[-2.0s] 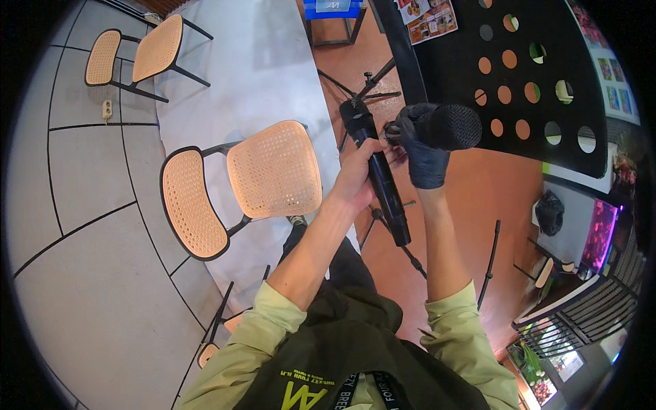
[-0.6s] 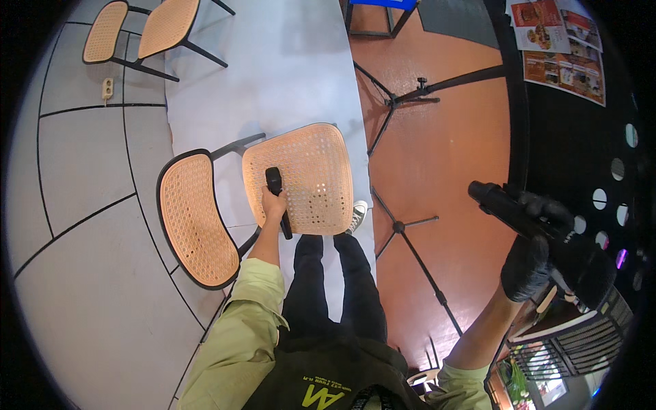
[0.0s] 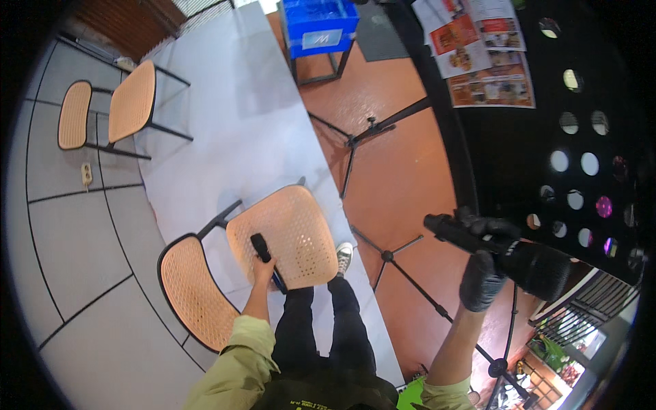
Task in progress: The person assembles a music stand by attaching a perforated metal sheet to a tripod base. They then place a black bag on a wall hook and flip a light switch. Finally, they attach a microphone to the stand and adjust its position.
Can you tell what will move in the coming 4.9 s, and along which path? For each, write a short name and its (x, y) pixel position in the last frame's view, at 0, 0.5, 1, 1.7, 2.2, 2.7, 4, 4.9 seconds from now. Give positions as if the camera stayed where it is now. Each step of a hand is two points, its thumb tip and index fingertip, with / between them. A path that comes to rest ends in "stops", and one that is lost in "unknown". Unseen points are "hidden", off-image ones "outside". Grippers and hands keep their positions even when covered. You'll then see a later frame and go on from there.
black wireless microphone: (499, 250) (504, 252) (503, 250) (501, 238) (498, 246) (490, 243) (479, 236) (463, 239)
left hand: (275, 257)/(260, 252) (410, 227)/(417, 207) (436, 228)/(446, 214) (432, 222)/(444, 212) (455, 243)/(451, 213) (455, 238)/(450, 210) (444, 238)/(440, 198) (283, 265)/(274, 266)
right hand: (474, 243)/(486, 229) (471, 239)/(478, 223) (478, 239)/(479, 229) (464, 238)/(470, 227) (476, 256)/(490, 232) (494, 277)/(518, 219) (480, 272)/(502, 207) (396, 309)/(397, 295)

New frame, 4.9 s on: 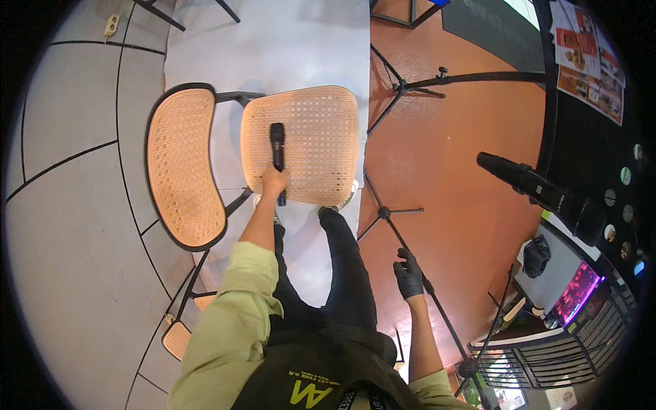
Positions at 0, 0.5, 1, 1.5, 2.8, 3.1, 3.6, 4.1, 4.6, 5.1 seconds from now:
black wireless microphone: (279, 162) (156, 266) (61, 205) (86, 44) hidden hidden outside hidden hidden hidden
left hand: (290, 172)/(279, 170) (165, 292)/(176, 289) (74, 243)/(80, 226) (64, 94)/(73, 87) outside outside outside outside outside outside
right hand: (394, 264)/(399, 250) (184, 278)/(191, 247) (52, 216)/(56, 200) (84, 35)/(89, 35) unknown

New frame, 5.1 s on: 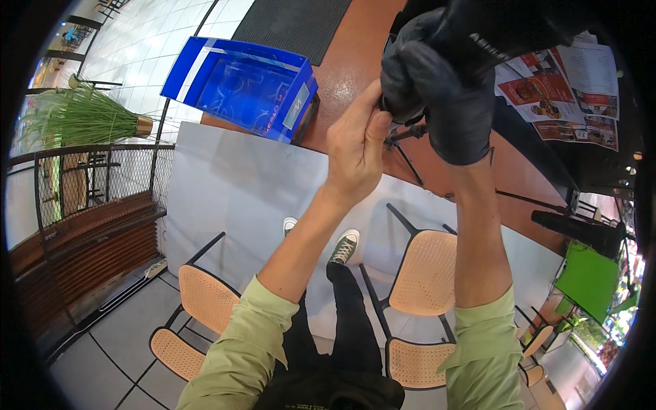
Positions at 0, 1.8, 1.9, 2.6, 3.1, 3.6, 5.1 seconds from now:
black wireless microphone: (466, 41) (419, 105) (420, 107) (399, 92) (394, 106) stops
black wireless microphone: (578, 229) (578, 229) (578, 229) (578, 229) (578, 229) (580, 225) (565, 212)
left hand: (396, 118)/(388, 84) (419, 131)/(395, 86) (420, 131)/(396, 86) (402, 130)/(391, 90) (382, 179)/(361, 156) (556, 236)/(558, 207) (562, 233)/(564, 213)
right hand: (392, 74)/(401, 52) (397, 123)/(399, 74) (397, 126)/(399, 76) (401, 127)/(416, 48) (604, 277)/(626, 274) (606, 235)/(609, 212) (581, 219)/(589, 214)

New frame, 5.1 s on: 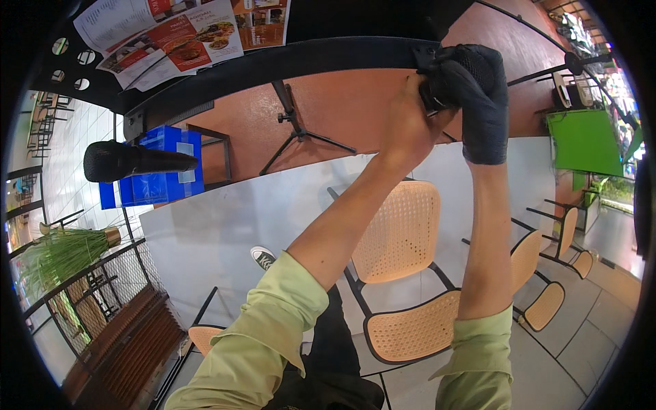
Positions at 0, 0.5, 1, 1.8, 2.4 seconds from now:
black wireless microphone: (451, 82) (447, 79) (443, 74) (416, 89) (416, 89)
left hand: (458, 108)/(440, 84) (460, 110)/(443, 82) (458, 107)/(434, 89) (341, 249)/(331, 224) (261, 353)/(252, 336)
right hand: (447, 69)/(461, 55) (452, 78)/(449, 54) (454, 87)/(456, 62) (510, 192)/(526, 147) (415, 365)/(429, 350)

